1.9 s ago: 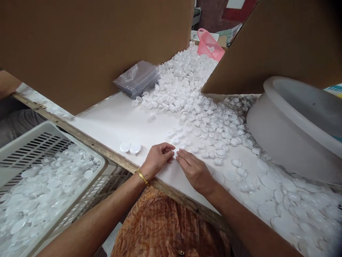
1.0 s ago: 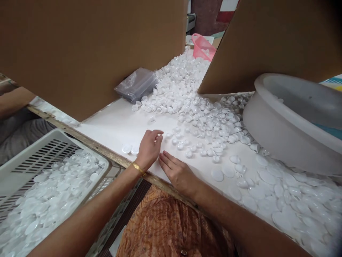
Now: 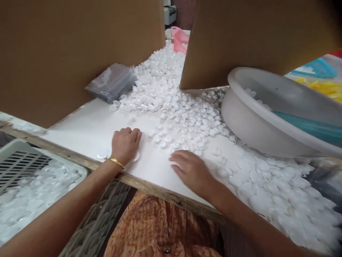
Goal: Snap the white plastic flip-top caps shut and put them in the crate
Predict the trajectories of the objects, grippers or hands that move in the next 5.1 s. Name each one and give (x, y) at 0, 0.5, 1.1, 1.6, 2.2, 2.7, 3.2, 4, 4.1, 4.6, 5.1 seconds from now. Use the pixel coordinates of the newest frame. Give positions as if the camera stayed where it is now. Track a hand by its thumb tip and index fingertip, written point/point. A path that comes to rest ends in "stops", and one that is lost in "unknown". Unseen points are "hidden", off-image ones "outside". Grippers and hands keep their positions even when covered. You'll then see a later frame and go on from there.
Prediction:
white plastic cap: (136, 156) (131, 154) (124, 152) stops
white plastic cap: (198, 169) (197, 168) (169, 160) (164, 160) (164, 160) hidden hidden hidden hidden (119, 141) (119, 141)
white plastic cap: hidden hidden hidden hidden hidden (211, 165) (211, 164) (211, 163) (210, 162) (181, 161) (158, 153)
left hand: (141, 133)/(140, 133) (142, 148)/(142, 150) (159, 158)/(167, 156) (162, 158)/(161, 160) (166, 154)/(163, 156) (159, 143)/(160, 134) (167, 147)/(171, 133) (133, 130)/(134, 125) (143, 133)/(146, 125) (157, 149)/(161, 138) (159, 151)/(158, 147)
right hand: (176, 165)/(170, 163) (198, 169)/(194, 167) (171, 158)/(170, 155) (163, 158)/(165, 157) (165, 157)/(167, 156) (155, 168)/(156, 167) (154, 173)/(153, 165) (212, 166)/(211, 165) (212, 163)/(211, 164) (186, 159)/(185, 158) (165, 157)/(160, 157)

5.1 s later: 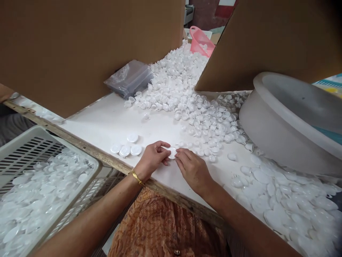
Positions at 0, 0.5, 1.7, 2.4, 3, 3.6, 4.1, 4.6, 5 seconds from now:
white plastic cap: (172, 153) (173, 153) (177, 154) hidden hidden (135, 146) stops
white plastic cap: hidden hidden hidden hidden hidden (230, 193) (200, 164) (182, 155) (171, 151)
left hand: (173, 151)/(171, 147) (174, 153)/(173, 151) (177, 153)/(175, 153) (176, 145)/(186, 128) (167, 139)/(171, 126) (182, 149)/(186, 141) (159, 150)/(161, 144) (180, 153)/(182, 151) (170, 149)/(167, 149)
right hand: (179, 158)/(174, 158) (179, 162)/(172, 158) (183, 158)/(178, 150) (180, 168)/(175, 161) (166, 176)/(164, 159) (231, 197)/(226, 188) (198, 168)/(198, 159) (181, 159)/(180, 150) (169, 156)/(172, 149)

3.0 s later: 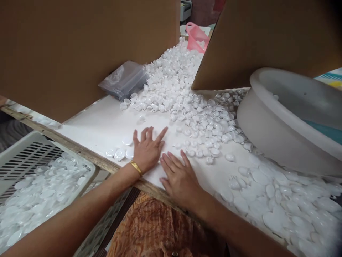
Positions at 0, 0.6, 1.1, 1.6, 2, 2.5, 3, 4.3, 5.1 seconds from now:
white plastic cap: hidden (226, 198) (195, 169) (178, 159) (167, 155) hidden hidden (137, 160) (137, 160)
white plastic cap: hidden hidden hidden hidden hidden hidden hidden (181, 167) (172, 167)
left hand: (163, 142)/(167, 129) (178, 152)/(183, 144) (155, 154)/(158, 147) (176, 156)/(178, 155) (167, 152)/(164, 152) (182, 132)/(184, 119) (186, 135)/(187, 121) (181, 168)/(184, 165) (172, 164)/(169, 163)
right hand: (161, 180)/(159, 163) (229, 201)/(224, 192) (194, 173)/(194, 163) (178, 162)/(176, 154) (165, 160)/(167, 153) (189, 157)/(186, 155) (207, 150)/(202, 146) (186, 170)/(181, 167) (179, 176)/(174, 163)

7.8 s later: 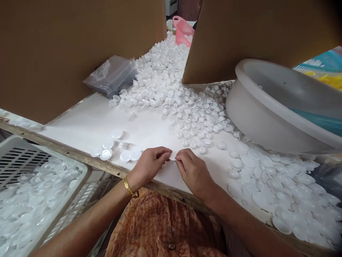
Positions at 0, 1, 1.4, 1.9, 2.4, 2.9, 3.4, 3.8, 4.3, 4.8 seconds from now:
white plastic cap: (173, 158) hidden hidden hidden hidden (137, 167) (158, 143) (168, 143) (168, 148) (164, 144)
left hand: (171, 152)/(174, 155) (174, 136)/(176, 129) (187, 140)/(194, 126) (188, 139)/(189, 124) (171, 133)/(170, 121) (126, 143)/(129, 140) (157, 139)/(161, 137) (168, 147)/(170, 137) (171, 153)/(173, 147) (166, 148)/(165, 146)
right hand: (180, 160)/(176, 163) (180, 170)/(173, 159) (183, 164)/(177, 154) (181, 163)/(172, 148) (171, 166)/(169, 154) (154, 162)/(150, 157) (160, 151)/(162, 137) (172, 146)/(169, 139) (174, 150)/(171, 146) (164, 153)/(165, 138)

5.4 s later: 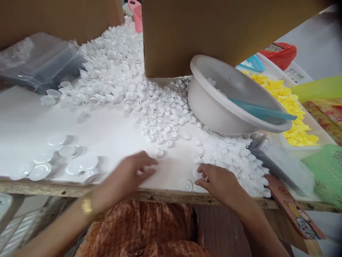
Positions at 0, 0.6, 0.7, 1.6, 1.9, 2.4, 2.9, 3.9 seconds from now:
white plastic cap: (199, 173) (148, 158) (144, 153) (143, 153) (144, 153) (139, 153) hidden hidden
left hand: (154, 169)/(158, 165) (149, 157)/(149, 158) (142, 153)/(142, 154) (141, 165)/(146, 158) (140, 170)/(145, 157) (136, 147)/(140, 143) (145, 134)/(146, 119) (122, 130)/(120, 125)
right hand: (199, 180)/(200, 175) (162, 159)/(160, 151) (155, 160)/(154, 153) (152, 160)/(143, 150) (153, 166)/(145, 154) (148, 168)/(137, 156) (149, 169)/(142, 150) (199, 161)/(198, 155)

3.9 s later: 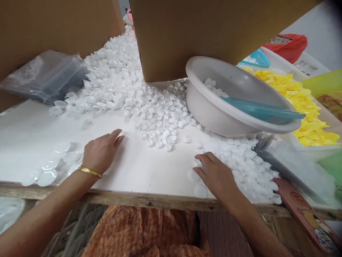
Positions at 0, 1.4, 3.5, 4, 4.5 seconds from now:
white plastic cap: (198, 163) (181, 159) (147, 157) hidden hidden
left hand: (122, 137)/(120, 131) (173, 173)/(173, 181) (140, 146)/(143, 138) unknown
right hand: (200, 166)/(198, 159) (181, 164)/(179, 156) (147, 167)/(146, 159) (143, 169)/(146, 163) unknown

